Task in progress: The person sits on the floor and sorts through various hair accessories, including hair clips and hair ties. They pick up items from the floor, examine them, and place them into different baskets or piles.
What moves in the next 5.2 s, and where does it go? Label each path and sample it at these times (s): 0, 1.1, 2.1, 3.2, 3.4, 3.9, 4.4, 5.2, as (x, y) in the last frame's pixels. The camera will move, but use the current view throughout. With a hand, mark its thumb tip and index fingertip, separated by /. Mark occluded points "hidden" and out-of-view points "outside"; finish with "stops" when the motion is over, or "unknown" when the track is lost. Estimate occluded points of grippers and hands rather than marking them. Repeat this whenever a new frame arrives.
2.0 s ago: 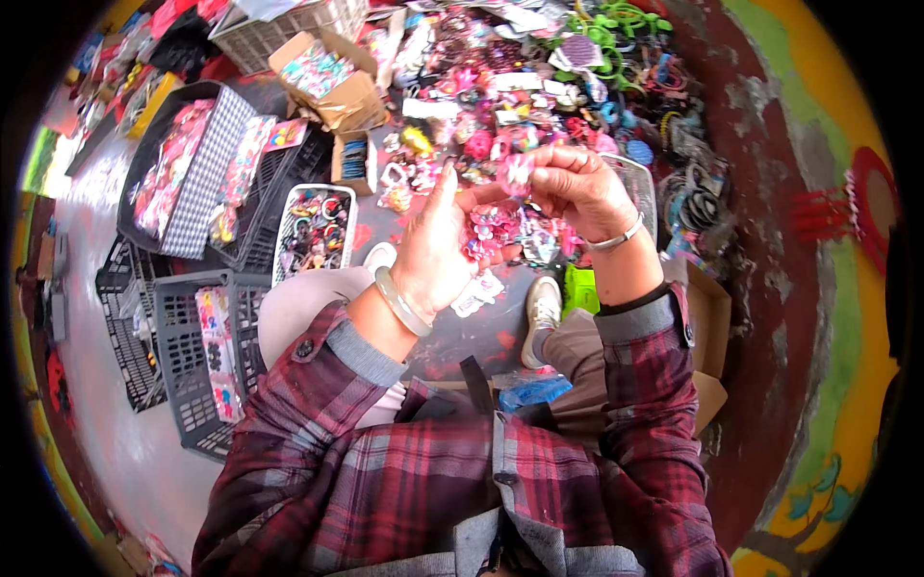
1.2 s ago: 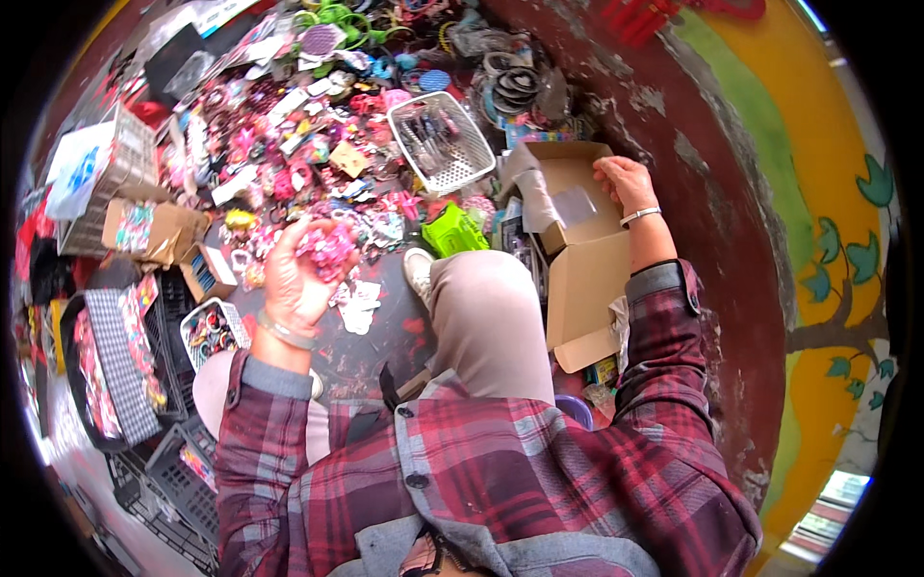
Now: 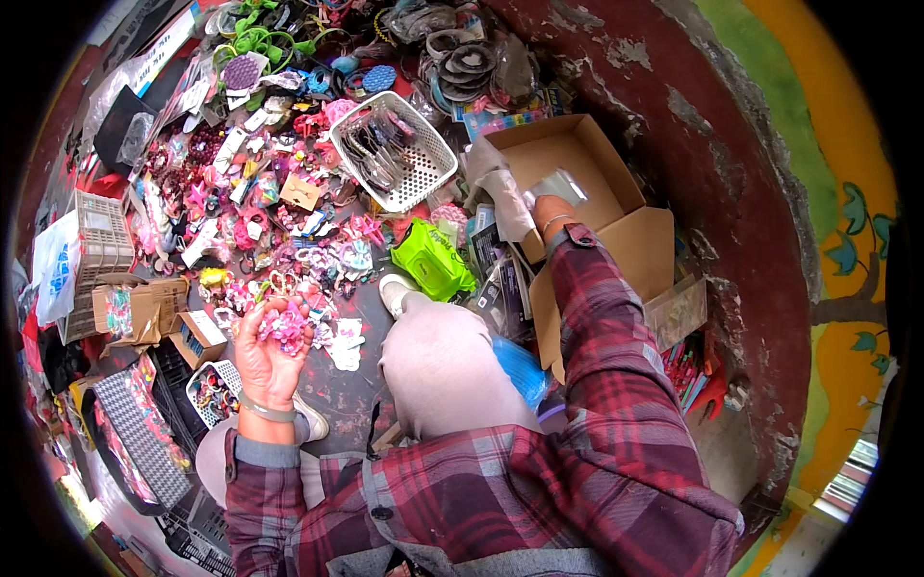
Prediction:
bunch of pink hair ties: hidden (287, 335) (233, 420) (193, 423) (193, 419) (189, 412) (214, 414) (229, 404)
clear plastic bag: (556, 190) (556, 193) (156, 364) (180, 325) (181, 322) (181, 327) (196, 343) (229, 343)
right hand: (538, 209)/(540, 210) (560, 212)/(566, 211) (136, 319)/(146, 331) (187, 262)/(185, 264) (189, 263)/(181, 261) (184, 273)/(174, 272) (191, 333)/(171, 318) (233, 349)/(229, 345)

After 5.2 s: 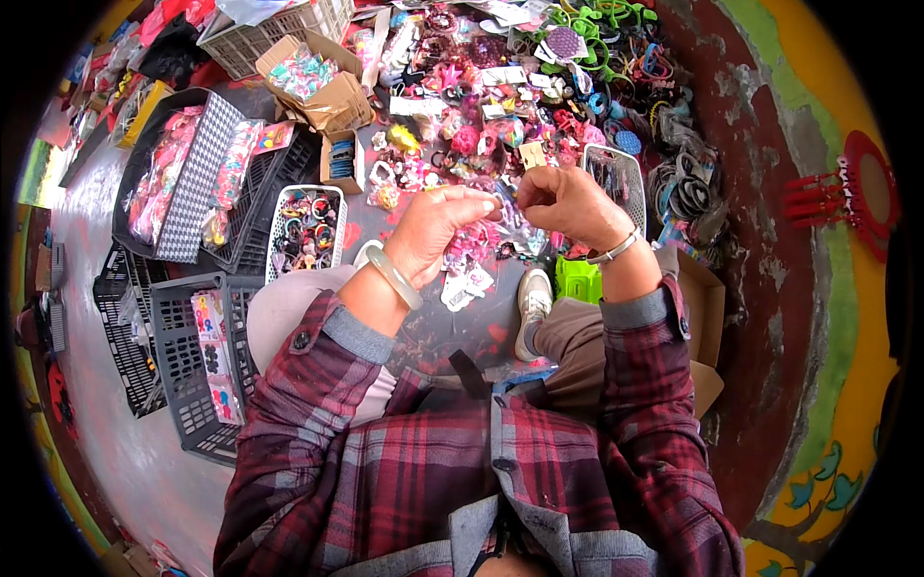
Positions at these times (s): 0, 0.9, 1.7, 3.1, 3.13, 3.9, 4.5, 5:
bunch of pink hair ties: (472, 242) (479, 246) (479, 245) (482, 255) (482, 255) (488, 268) (490, 260) (486, 240)
left hand: (487, 206)/(496, 201) (492, 209)/(499, 203) (488, 202)/(501, 208) (496, 216)/(510, 213) (497, 216)/(510, 214) (512, 231)/(526, 228) (502, 211)/(523, 222) (484, 192)/(502, 195)
right hand: (530, 215)/(526, 209) (548, 192)/(532, 191) (541, 213)/(530, 202) (534, 208)/(534, 202) (532, 208)/(535, 202) (513, 222)/(539, 211) (515, 211)/(518, 181) (524, 182)/(523, 170)

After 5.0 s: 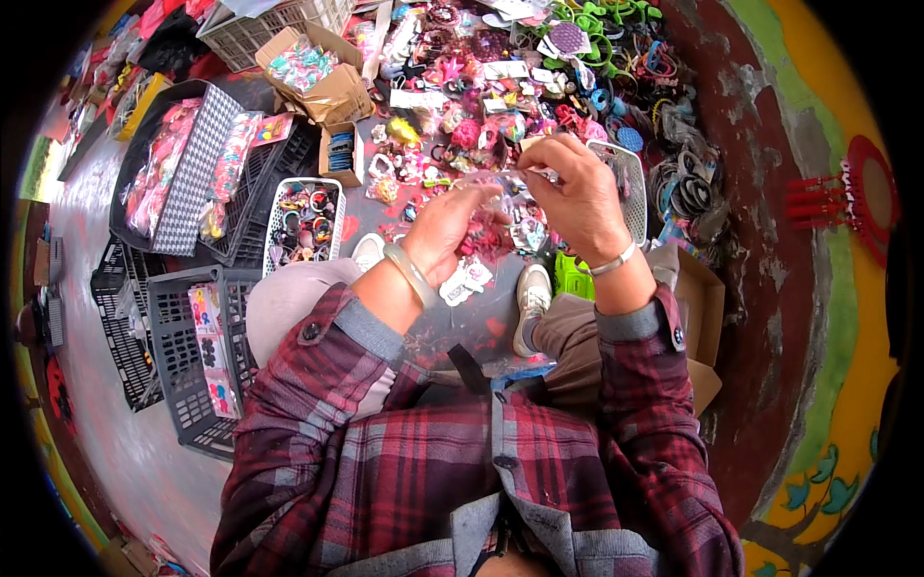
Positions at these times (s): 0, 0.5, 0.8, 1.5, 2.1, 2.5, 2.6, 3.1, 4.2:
bunch of pink hair ties: (487, 235) (482, 222) (479, 211) hidden hidden (479, 223) (471, 216) (472, 206) hidden
clear plastic bag: (498, 185) (483, 160) (475, 149) (497, 171) (489, 175) (488, 166) (474, 161) (472, 150) hidden
left hand: (486, 186)/(504, 189) (468, 171)/(487, 168) (466, 173)/(490, 175) (496, 184)/(500, 184) (502, 192)/(508, 185) (474, 171)/(493, 172) (463, 164)/(482, 163) (454, 155)/(478, 153) (498, 183)/(521, 182)
right hand: (527, 177)/(527, 164) (487, 199)/(494, 202) (519, 175)/(515, 188) (539, 179)/(538, 169) (538, 189)/(536, 184) (532, 186)/(530, 177) (513, 201)/(515, 189) (496, 207)/(498, 189) (519, 194)/(514, 186)

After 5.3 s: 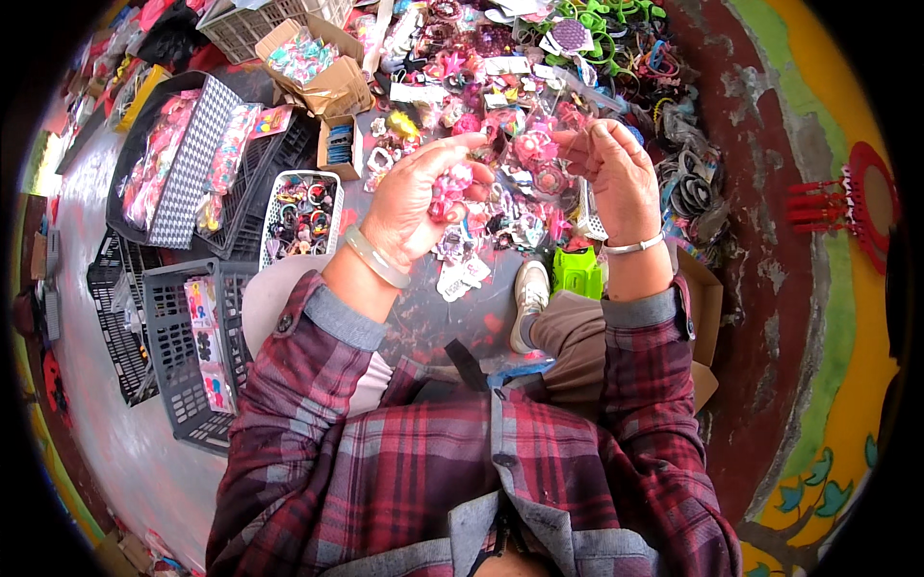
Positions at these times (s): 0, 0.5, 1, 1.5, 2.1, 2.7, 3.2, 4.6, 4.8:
bunch of pink hair ties: (450, 193) (457, 214) (471, 228) (453, 198) (457, 201) (461, 203) hidden hidden (456, 222)
clear plastic bag: (528, 156) (534, 162) (523, 171) (486, 132) (485, 151) (470, 119) (534, 176) (539, 214) (532, 189)
left hand: (460, 146)/(483, 142) (482, 164)/(492, 156) (504, 182)/(511, 185) (460, 145)/(469, 153) (480, 168)/(486, 173) (474, 152)/(477, 158) (507, 222)/(521, 207) (512, 225)/(523, 203) (488, 180)/(496, 160)
right hand: (601, 129)/(585, 136) (574, 135)/(565, 144) (559, 141)/(544, 148) (518, 176)/(516, 169) (518, 173)/(521, 180) (521, 190)/(520, 200) (591, 154)/(581, 148) (560, 223)/(564, 216) (572, 177)/(575, 180)

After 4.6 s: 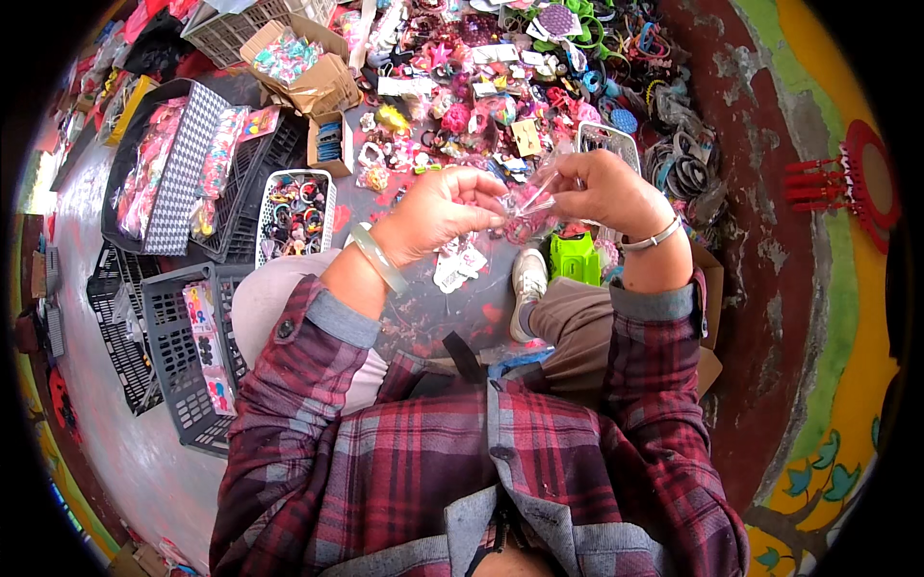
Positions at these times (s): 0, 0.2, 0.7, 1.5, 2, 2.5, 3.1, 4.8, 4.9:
bunch of pink hair ties: hidden (443, 211) (450, 208) (447, 209) (444, 211) (450, 211) (456, 211) (470, 204) (471, 205)
clear plastic bag: (527, 199) (518, 174) (514, 149) (506, 160) (508, 162) (509, 164) (514, 170) (487, 143) (475, 133)
left hand: (500, 212)/(510, 190) (472, 167)/(481, 147) (476, 167)/(488, 156) (471, 165)/(474, 160) (472, 168)/(476, 162) (489, 180)/(495, 172) (477, 167)/(481, 165) (479, 157)/(493, 164) (480, 158)/(497, 161)
right hand: (550, 208)/(554, 200) (559, 159)/(562, 163) (553, 136)/(551, 140) (564, 161)/(552, 147) (553, 165)/(536, 155) (540, 175)/(528, 173) (548, 169)/(544, 161) (529, 170)/(528, 160) (531, 168)/(534, 155)

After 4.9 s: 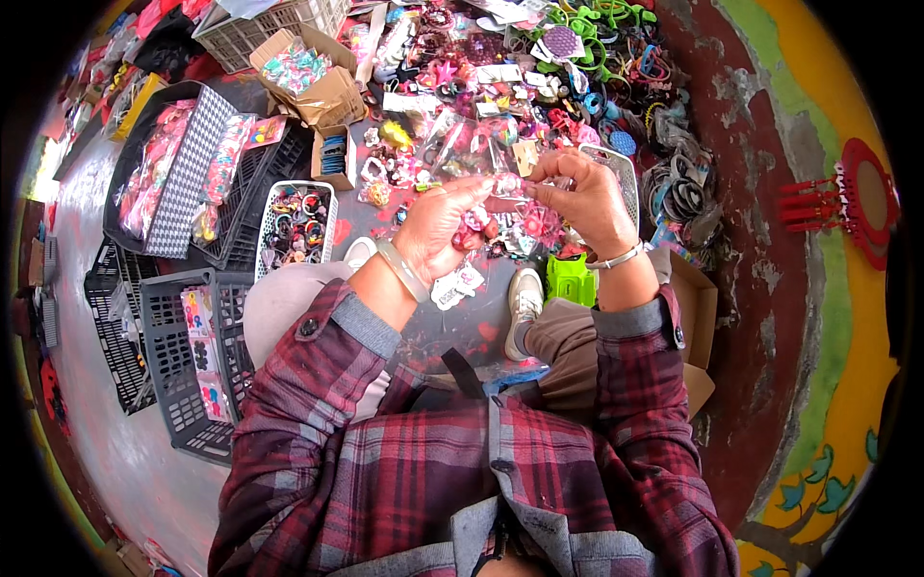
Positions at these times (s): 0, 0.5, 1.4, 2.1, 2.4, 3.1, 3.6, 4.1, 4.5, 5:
bunch of pink hair ties: (474, 226) (481, 237) (482, 225) (479, 256) (473, 237) (478, 233) (473, 232) (465, 227) (462, 220) (419, 201)
clear plastic bag: (479, 156) (482, 163) (475, 145) (547, 211) (519, 169) (476, 149) (467, 150) (469, 160) (472, 155) (482, 162)
left hand: (484, 180)/(500, 183) (495, 189)/(515, 190) (489, 177)/(506, 158) (517, 237)/(529, 224) (501, 195)/(510, 192) (502, 191)/(506, 179) (497, 188)/(503, 186) (487, 185)/(493, 183) (481, 176)/(489, 173) (439, 155)/(448, 139)
right hand: (533, 191)/(536, 179) (532, 174)/(524, 164) (541, 164)/(526, 163) (583, 205)/(563, 197) (578, 159)/(562, 150) (532, 181)/(526, 177) (532, 188)/(514, 179) (530, 182)/(511, 170) (535, 172)/(520, 155) (512, 176)/(503, 171)

